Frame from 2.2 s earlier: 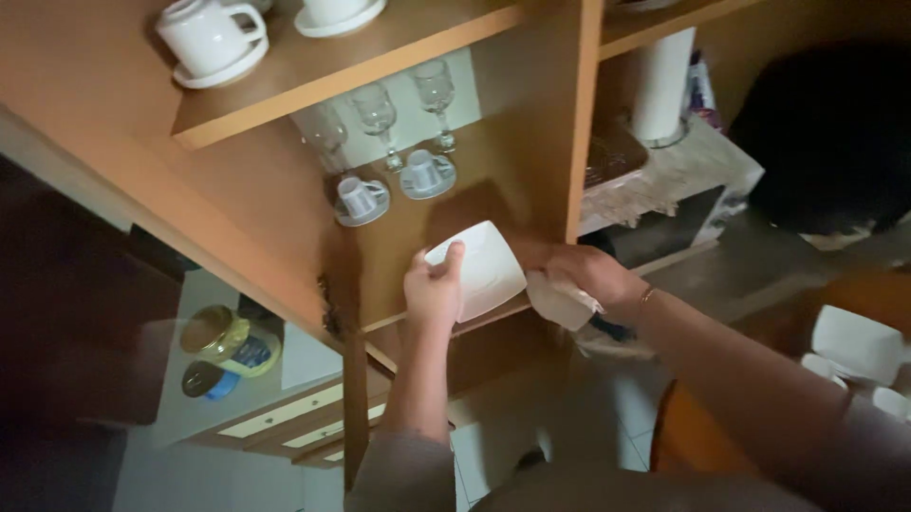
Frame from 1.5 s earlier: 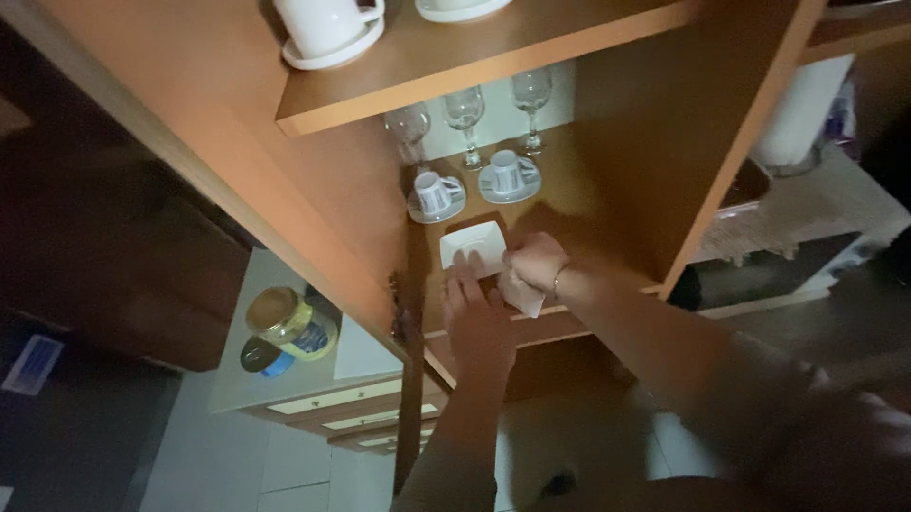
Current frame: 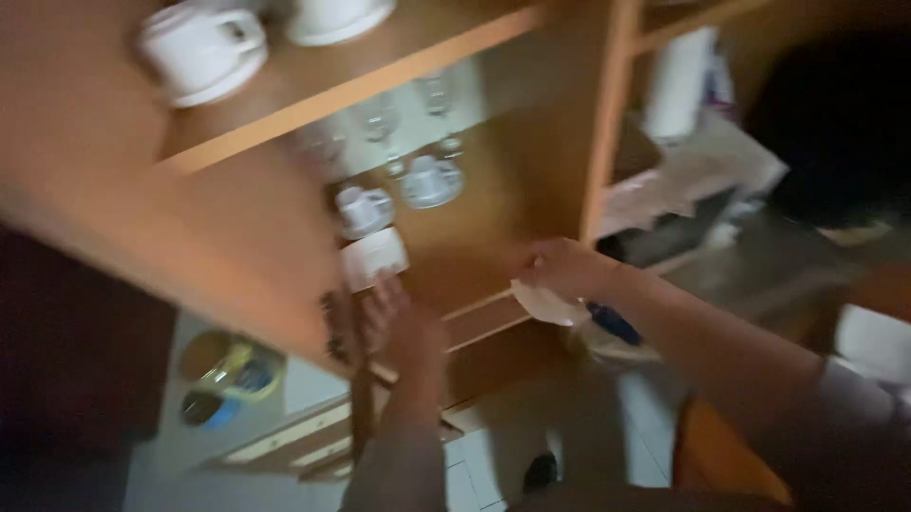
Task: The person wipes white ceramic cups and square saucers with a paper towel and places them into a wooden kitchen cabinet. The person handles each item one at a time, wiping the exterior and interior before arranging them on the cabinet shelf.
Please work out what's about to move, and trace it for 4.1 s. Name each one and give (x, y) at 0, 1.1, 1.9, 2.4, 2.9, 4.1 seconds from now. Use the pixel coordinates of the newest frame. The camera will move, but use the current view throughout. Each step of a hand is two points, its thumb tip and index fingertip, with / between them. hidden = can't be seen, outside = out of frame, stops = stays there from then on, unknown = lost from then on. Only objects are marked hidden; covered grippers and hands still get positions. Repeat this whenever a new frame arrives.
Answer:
white square saucer: (875, 337) (894, 341) outside (838, 369) outside (871, 375)
crumpled white paper towel: (547, 303) hidden hidden hidden (724, 309) (749, 344)
left hand: (424, 302)/(384, 273) (625, 315)/(624, 297) (729, 319)/(713, 330) (664, 288)/(717, 303) (696, 292)/(762, 316) (683, 267)/(739, 269)
right hand: (515, 277)/(518, 267) (853, 361)/(856, 374) (893, 339)/(885, 335) (774, 383)/(783, 367) (702, 333)/(711, 288) (761, 397)/(727, 352)

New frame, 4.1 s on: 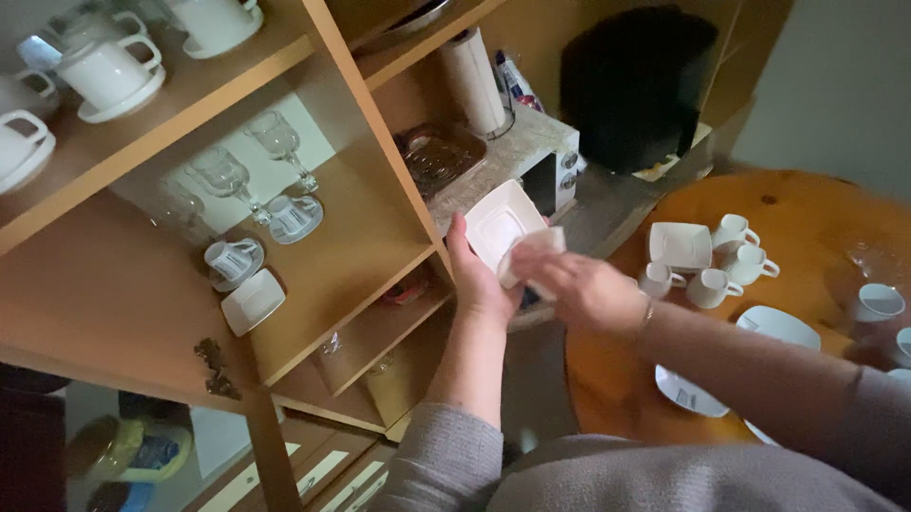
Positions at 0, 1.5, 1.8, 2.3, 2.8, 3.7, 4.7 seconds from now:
white square saucer: (505, 228) (549, 237) (566, 237) (538, 231) (457, 249) (346, 256) (316, 261)
crumpled white paper towel: (532, 256) hidden (566, 186) (553, 236) (540, 286) (401, 279) (378, 283)
left hand: (461, 213)/(510, 204) (512, 210)/(515, 247) (551, 208)/(548, 234) (516, 209)/(511, 236) (428, 231)/(422, 251) (288, 293)/(250, 274) (290, 303)/(270, 297)
right hand: (553, 292)/(519, 267) (561, 272)/(565, 263) (579, 206)/(565, 207) (564, 237)/(552, 243) (532, 268)/(520, 264) (399, 263)/(397, 257) (358, 261)/(372, 262)

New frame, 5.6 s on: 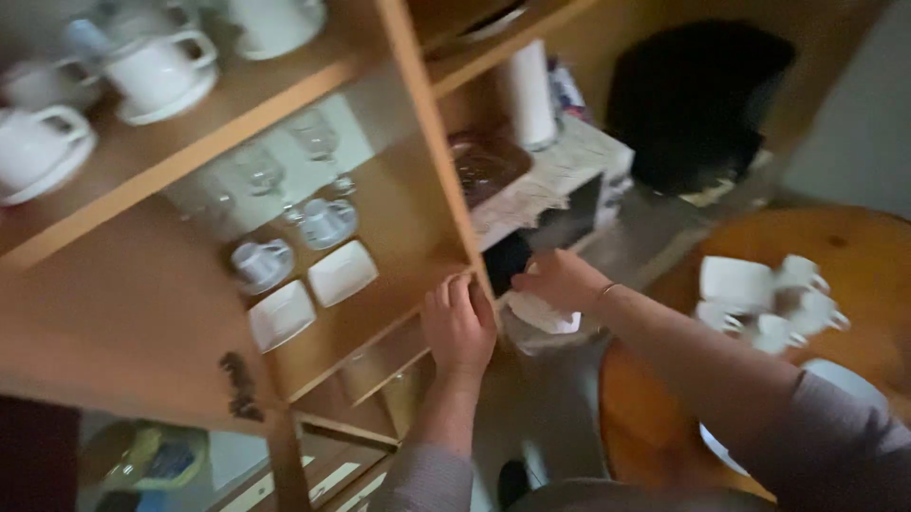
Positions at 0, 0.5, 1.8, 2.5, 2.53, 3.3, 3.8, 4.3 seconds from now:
white square saucer: (736, 282) (736, 282) (720, 256) (578, 268) (577, 272) (577, 286) (579, 282) (593, 268)
crumpled white paper towel: (544, 313) hidden hidden hidden hidden (572, 294) (574, 313) (577, 288)
left hand: (479, 291)/(468, 279) (594, 308)/(596, 300) (587, 320)/(594, 313) (522, 252)/(575, 247) (519, 253)/(575, 241) (535, 273)/(568, 265) (533, 269)/(577, 257) (530, 260)/(584, 243)
right hand: (521, 287)/(527, 284) (733, 286)/(740, 290) (747, 272)/(743, 282) (605, 309)/(620, 308) (605, 312)/(618, 311) (575, 315)/(560, 298) (577, 327)/(561, 306) (582, 313)/(562, 285)

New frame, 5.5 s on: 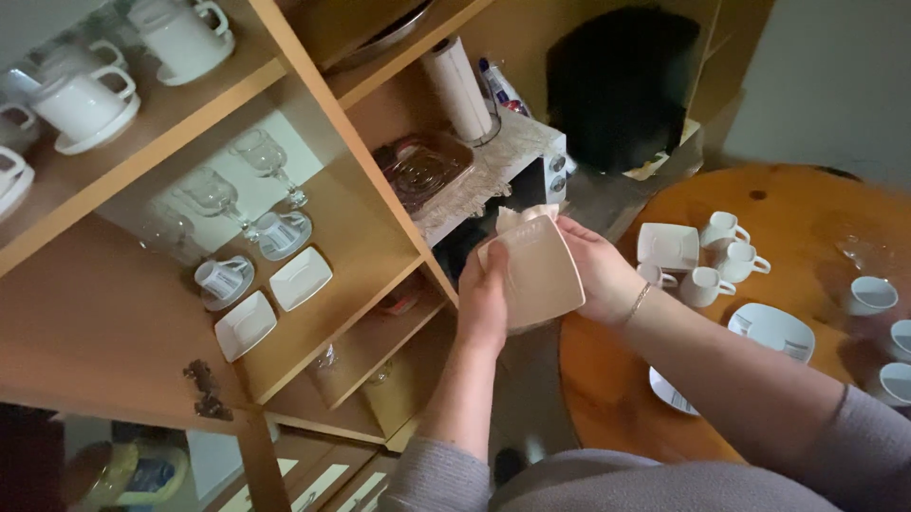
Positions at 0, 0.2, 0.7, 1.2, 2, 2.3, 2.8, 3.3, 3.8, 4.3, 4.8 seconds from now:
white square saucer: (300, 279) (300, 279) (300, 279) (300, 279) (298, 270) (298, 271) (292, 268) (293, 265) stops
white square saucer: (535, 272) (518, 263) (487, 267) (379, 280) (340, 234) (331, 229) (347, 227) stops
crumpled white paper towel: (524, 215) (524, 222) (523, 242) (470, 237) (415, 232) (402, 229) hidden hidden hidden hidden hidden
left hand: (505, 238)/(504, 234) (484, 238)/(486, 232) (445, 247)/(449, 251) (354, 275)/(368, 287) (319, 286)/(308, 281) (316, 286)/(306, 281) (310, 283)/(304, 280) (311, 279)/(304, 275) (284, 280)/(257, 278) (269, 270)/(256, 280) (267, 261)/(251, 268)
right hand: (547, 226)/(531, 230) (532, 245)/(514, 247) (510, 252)/(501, 252) (423, 304)/(413, 289) (367, 258)/(371, 261) (353, 248)/(359, 249) (382, 249)/(380, 249) stops

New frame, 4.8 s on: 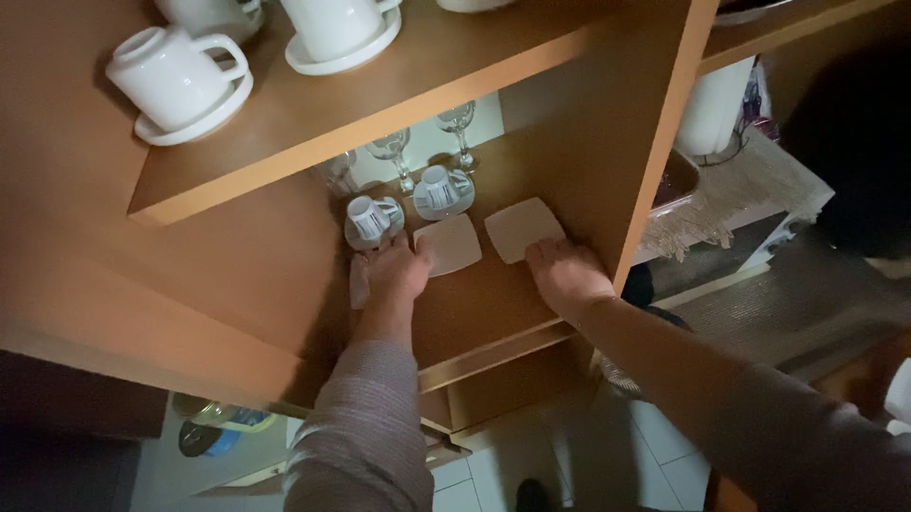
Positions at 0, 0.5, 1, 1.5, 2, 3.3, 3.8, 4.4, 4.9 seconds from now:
white square saucer: (362, 280) (362, 280) (362, 280) (362, 280) (362, 280) (386, 263) stops
white square saucer: (524, 229) (525, 229) (523, 217) stops
left hand: (422, 235)/(399, 231) (431, 236)/(412, 227) (473, 265)/(475, 255) (474, 262)/(481, 248) (469, 258)/(464, 248) (412, 275)/(409, 280) (450, 279)/(438, 260) (730, 381)/(759, 379) (757, 413)/(784, 413)
right hand: (541, 265)/(542, 263) (542, 266)/(543, 262) (538, 248)/(539, 247) (527, 241)/(532, 240) (528, 241)/(527, 246) (522, 245)/(517, 233) (586, 306)/(590, 296) outside outside

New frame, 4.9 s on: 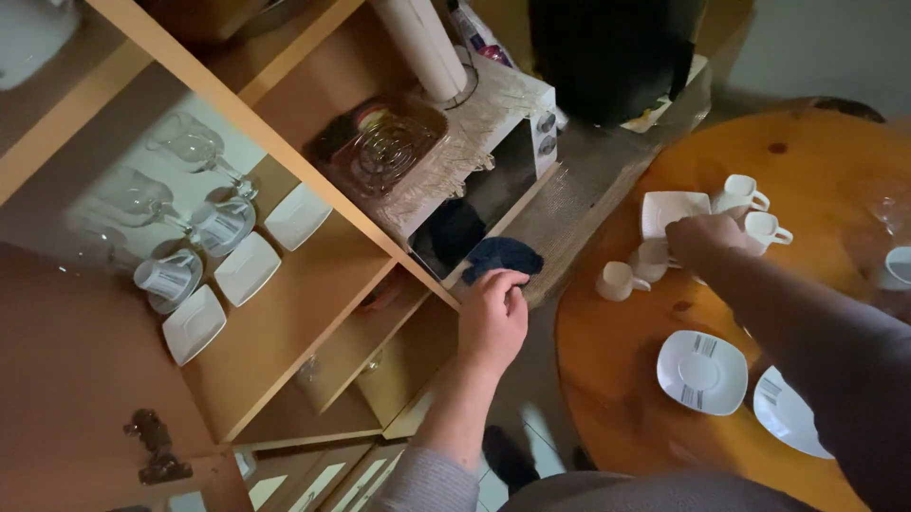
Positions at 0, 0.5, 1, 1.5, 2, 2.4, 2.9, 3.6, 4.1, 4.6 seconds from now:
white square saucer: (672, 213) (670, 202) (526, 242) (555, 273) (507, 229) (512, 231) (522, 246) (625, 284) (608, 263) (504, 265)
crumpled white paper towel: hidden hidden hidden (605, 214) (520, 271) (503, 262) (515, 261) (624, 329) (661, 198) (552, 320)
left hand: (513, 290)/(528, 281) (535, 292)/(546, 282) (461, 224)/(521, 209) (485, 227)/(531, 200) (444, 207)/(491, 166) (445, 204)/(495, 158) (451, 210)/(506, 171) (580, 224)/(569, 220) (571, 227)/(555, 223) (450, 236)/(459, 240)
right hand: (687, 242)/(687, 251) (692, 232)/(691, 217) (566, 268)/(574, 259) (626, 186)/(618, 180) (521, 287)/(501, 267) (500, 292)/(487, 273) (513, 287)/(496, 269) (629, 214)/(618, 218) (652, 228)/(645, 233) (543, 278)/(531, 254)

